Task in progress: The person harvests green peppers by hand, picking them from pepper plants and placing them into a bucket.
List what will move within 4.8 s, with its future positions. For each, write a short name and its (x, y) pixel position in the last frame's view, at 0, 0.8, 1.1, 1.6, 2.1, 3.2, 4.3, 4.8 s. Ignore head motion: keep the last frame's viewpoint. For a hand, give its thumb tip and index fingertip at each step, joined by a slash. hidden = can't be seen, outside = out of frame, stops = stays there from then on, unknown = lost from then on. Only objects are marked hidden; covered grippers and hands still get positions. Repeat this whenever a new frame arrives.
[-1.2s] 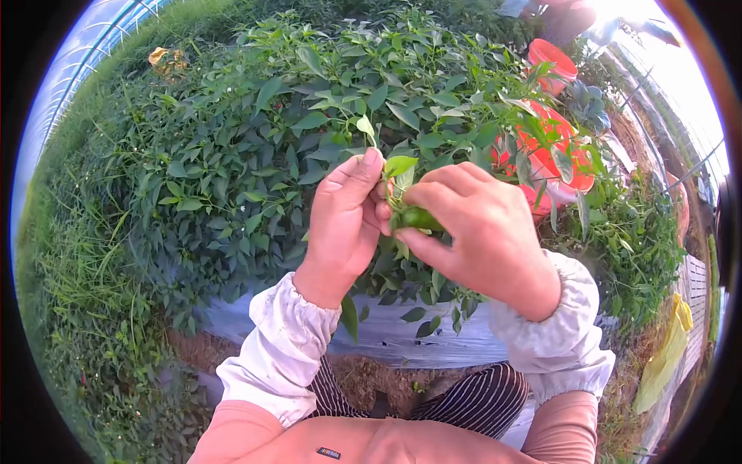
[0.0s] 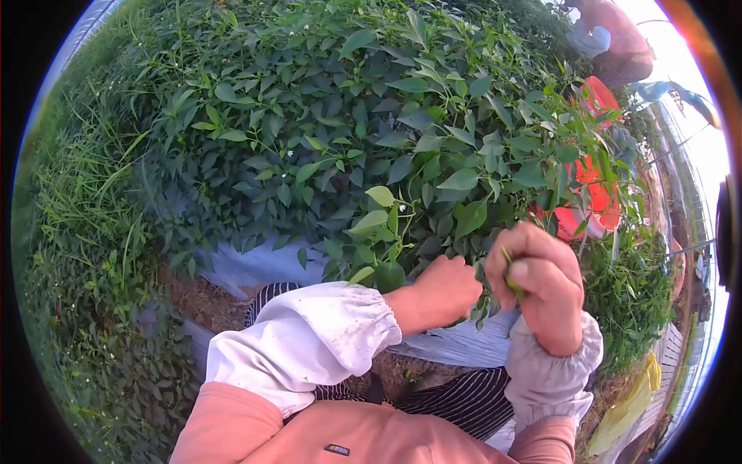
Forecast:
green pepper: (514, 280) (552, 125) (695, 146) hidden hidden hidden hidden hidden
leafy pepper plant branch: (383, 234) (383, 234) (383, 234) (446, 191) (386, 244) (298, 155) (367, 178) (415, 255)
left hand: (468, 300)/(476, 279) (485, 257)/(488, 248) (363, 129)/(363, 135) (423, 177)/(418, 169) (387, 173)/(402, 130) (326, 122)/(333, 120) (355, 132)/(357, 152) (430, 174)/(428, 172)
right hand: (512, 269)/(492, 273) (557, 118)/(539, 106) (679, 146)/(685, 144) (512, 230)/(508, 220) (409, 268)/(400, 246) (399, 254)/(391, 248) (418, 220)/(418, 210) (411, 195)/(412, 188)

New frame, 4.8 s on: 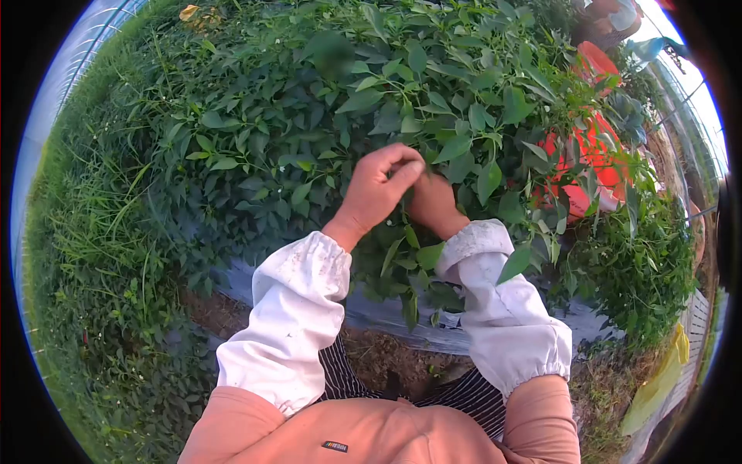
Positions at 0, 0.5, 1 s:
leafy pepper plant branch: (406, 253) (406, 253) (429, 241)
left hand: (415, 168)/(414, 167) (380, 183)/(385, 172) (431, 191)/(436, 176)

